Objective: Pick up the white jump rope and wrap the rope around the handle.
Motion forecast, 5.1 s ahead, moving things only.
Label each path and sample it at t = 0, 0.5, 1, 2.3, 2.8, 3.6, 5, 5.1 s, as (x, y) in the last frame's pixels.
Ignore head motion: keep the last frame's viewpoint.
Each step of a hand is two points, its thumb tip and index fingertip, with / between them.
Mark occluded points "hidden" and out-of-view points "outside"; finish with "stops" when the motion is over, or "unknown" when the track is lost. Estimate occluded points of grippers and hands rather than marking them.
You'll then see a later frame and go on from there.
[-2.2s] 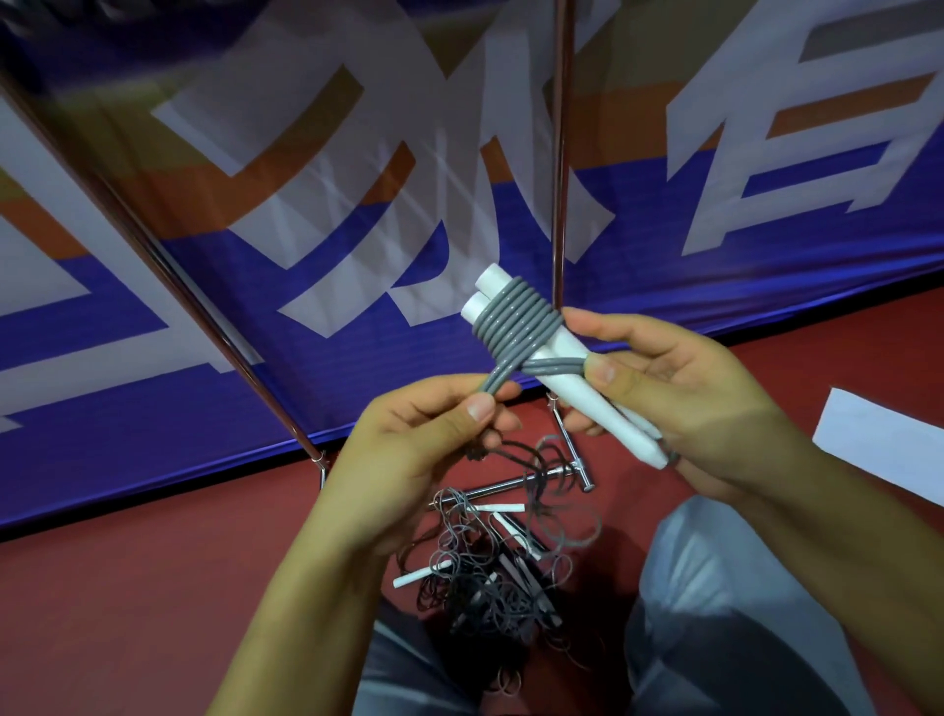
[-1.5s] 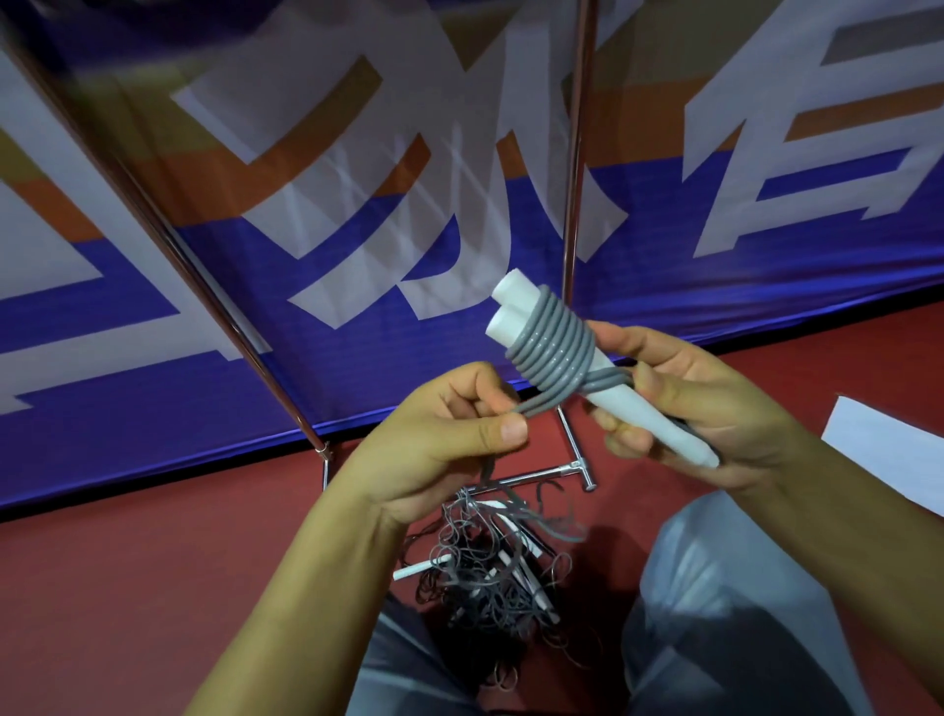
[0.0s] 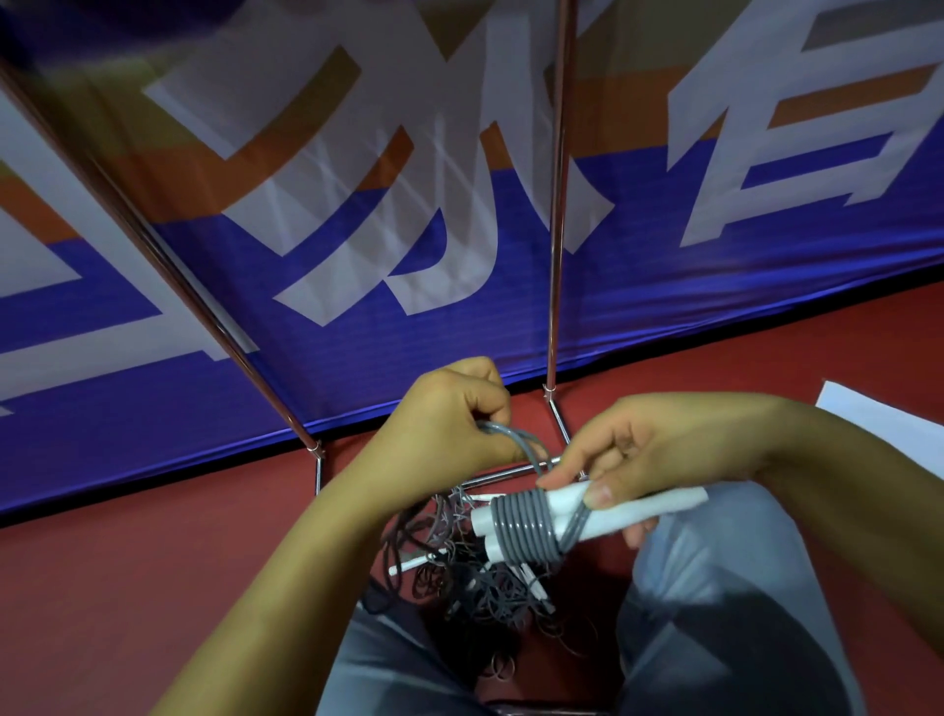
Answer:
white-handled jump rope with gray cord: (575, 517) (552, 428) (540, 417) (534, 395) (533, 384) (570, 350) (553, 536) (549, 528)
left hand: (541, 454)/(489, 450) (519, 392)/(484, 440) (509, 426)/(537, 450) (499, 395)/(533, 434) (508, 452)/(504, 437) (508, 468)/(504, 435) (498, 446)/(494, 427) (506, 440)/(495, 422)
right hand: (582, 504)/(543, 491) (556, 429)/(538, 404) (548, 424)/(534, 397) (536, 401)/(530, 348) (561, 396)/(536, 334) (622, 363)/(569, 317) (559, 520)/(517, 502) (554, 517)/(518, 498)

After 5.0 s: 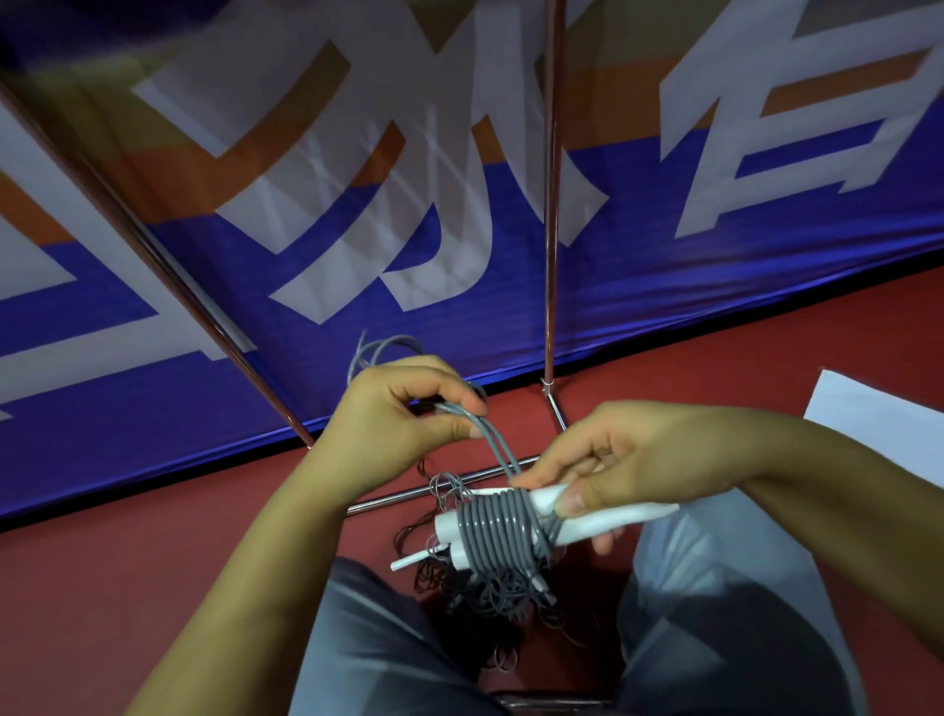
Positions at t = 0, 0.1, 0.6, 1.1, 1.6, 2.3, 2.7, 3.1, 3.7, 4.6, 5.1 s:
white-handled jump rope with gray cord: (547, 523) (543, 515) (520, 455) (520, 440) (512, 423) (528, 432) (529, 435) (541, 405) (542, 374) (532, 368) (531, 365)
left hand: (492, 436)/(487, 416) (499, 429)/(489, 411) (533, 453)/(503, 445) (509, 469)/(494, 452) (499, 437)/(474, 456) (506, 446)/(499, 404) (508, 451)/(495, 422) (523, 424)/(502, 417) (546, 442)/(548, 431) (518, 381)/(508, 414) (526, 420)/(521, 412)
right hand: (553, 507)/(511, 490) (548, 504)/(512, 486) (526, 457)/(513, 460) (525, 440)/(501, 416) (525, 431)/(499, 403) (536, 435)/(532, 400) (543, 440)/(545, 400) (552, 411)/(543, 367) (556, 387)/(547, 342) (540, 365)/(541, 337) (540, 367)/(539, 334)

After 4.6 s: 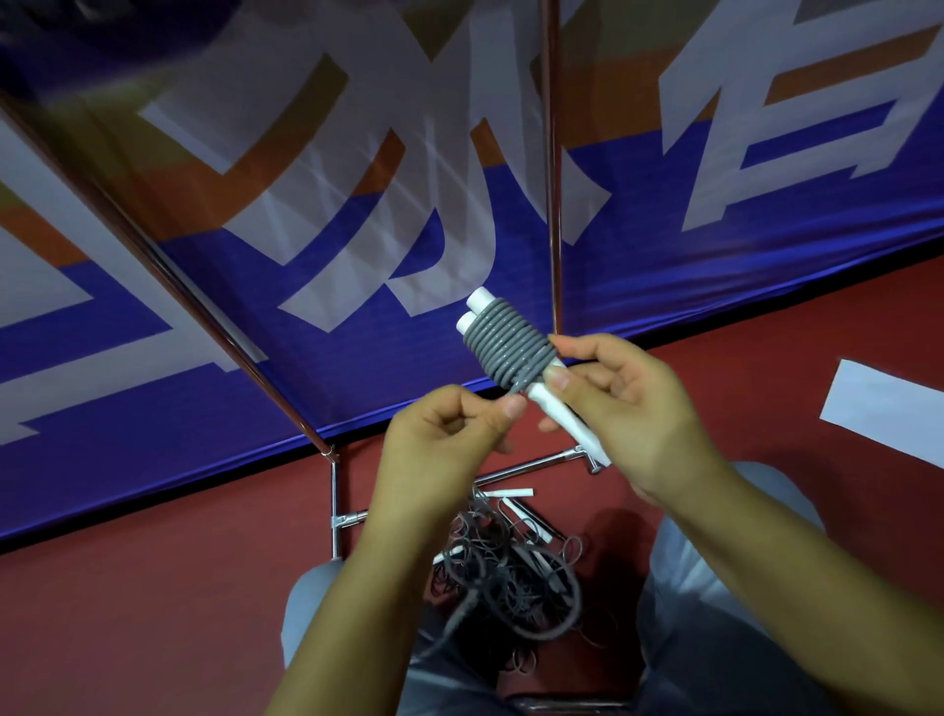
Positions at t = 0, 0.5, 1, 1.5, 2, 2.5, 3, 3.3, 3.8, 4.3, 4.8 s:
white-handled jump rope with gray cord: (534, 372) (532, 369) (514, 364) (505, 351) (513, 372) (545, 462) (538, 547) (519, 503) (519, 403) (506, 392) (502, 388)
left hand: (519, 386)/(511, 419) (528, 425)/(524, 416) (520, 448)/(477, 415) (495, 433)/(485, 393) (510, 479)/(508, 428) (496, 476)/(482, 478) (471, 373)/(445, 441) (463, 380)/(475, 449) (510, 464)/(546, 443) (504, 422)/(528, 444) (475, 422)/(517, 420)
right hand: (542, 368)/(542, 341) (542, 370)/(539, 338) (545, 366)/(517, 344) (537, 352)/(495, 344) (548, 364)/(506, 363) (569, 425)/(512, 425) (543, 525)/(513, 515) (515, 494)/(513, 486) (523, 407)/(511, 397) (516, 398)/(508, 386) (515, 397)/(506, 381)

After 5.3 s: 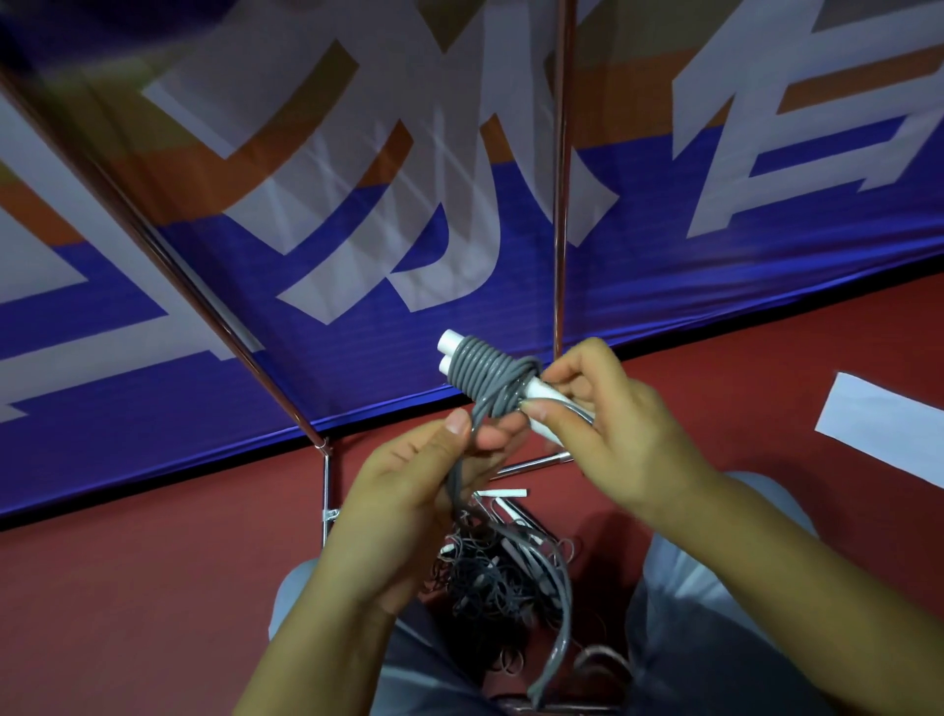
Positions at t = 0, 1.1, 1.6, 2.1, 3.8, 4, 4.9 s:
white-handled jump rope with gray cord: (516, 390) (508, 363) (515, 363) (496, 387) (522, 563) (522, 552) (500, 544)
left hand: (477, 412)/(508, 441) (449, 463)/(475, 450) (527, 376)/(567, 410) (516, 438)/(534, 454) (513, 521)/(520, 515) (519, 503)/(519, 501) (511, 484)/(493, 480)
right hand: (525, 402)/(542, 381) (521, 374)/(521, 327) (529, 382)/(529, 329) (516, 407)/(507, 359) (568, 502)/(497, 500) (543, 498)/(487, 485) (516, 500)/(532, 500)

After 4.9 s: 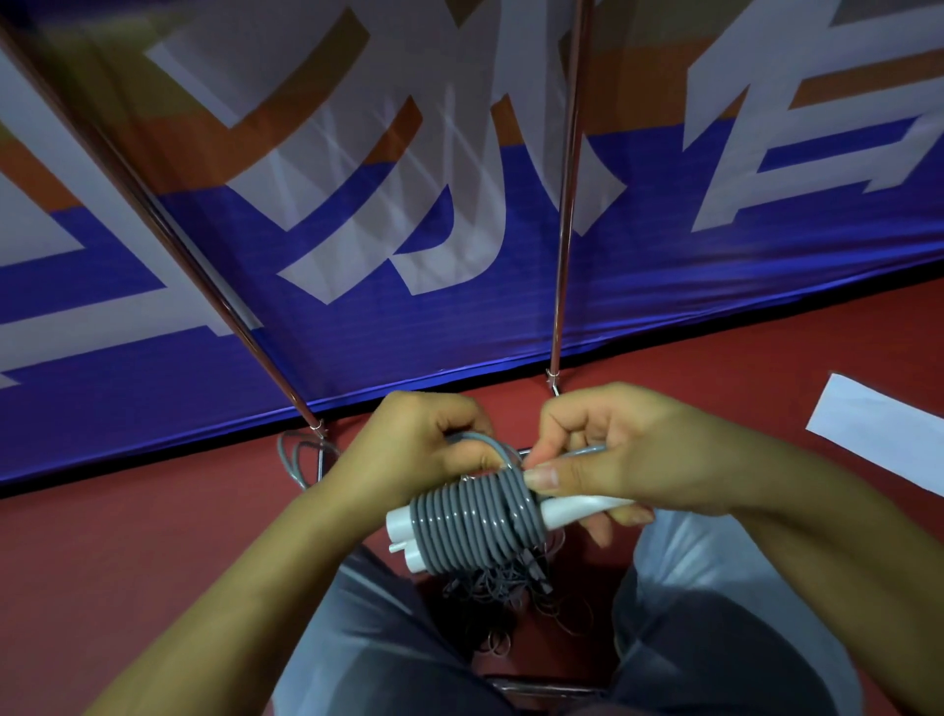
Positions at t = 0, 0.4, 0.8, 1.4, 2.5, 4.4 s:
white-handled jump rope with gray cord: (503, 520) (509, 542) (501, 530) (507, 429) (503, 396) (484, 409)
left hand: (515, 462)/(496, 458) (514, 474)/(480, 484) (503, 480)/(468, 487) (510, 443)/(530, 459) (522, 441)/(565, 449) (515, 474)/(527, 428)
right hand: (521, 476)/(537, 476) (511, 502)/(532, 501) (500, 501)/(510, 476) (521, 429)/(520, 420) (536, 407)/(530, 383) (529, 428)/(501, 425)

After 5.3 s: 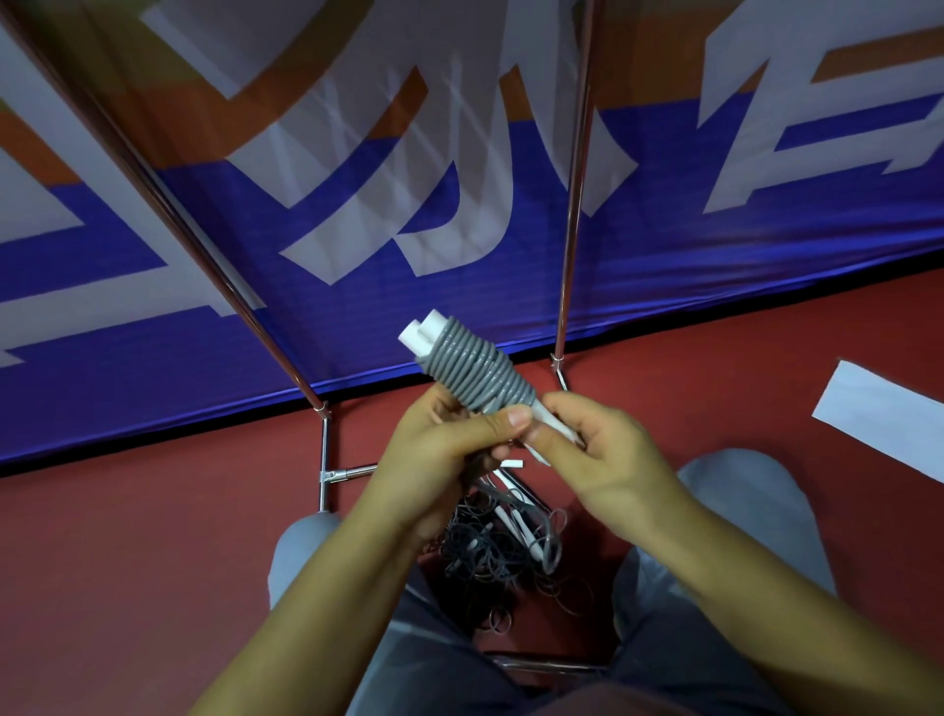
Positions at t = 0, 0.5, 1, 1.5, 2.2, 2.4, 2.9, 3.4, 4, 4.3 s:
white-handled jump rope with gray cord: (490, 381) (497, 365) (503, 343) (513, 332) (476, 326) (458, 324) (472, 335) (471, 333) (481, 339) (478, 346)
left hand: (526, 420)/(517, 404) (508, 415)/(500, 413) (501, 347)/(480, 407) (511, 371)/(515, 418) (490, 400)/(489, 385) (501, 398)/(485, 347) (499, 385)/(492, 363) (497, 363)/(455, 372) (517, 403)/(546, 416) (522, 401)/(548, 405)
right hand: (516, 423)/(523, 443) (532, 395)/(543, 381) (531, 371)/(539, 360) (546, 352)/(549, 348) (526, 359)/(506, 353) (516, 364)/(494, 356) (529, 343)/(534, 365) (509, 391)/(510, 353) (550, 356)/(537, 329) (547, 360)/(535, 328)

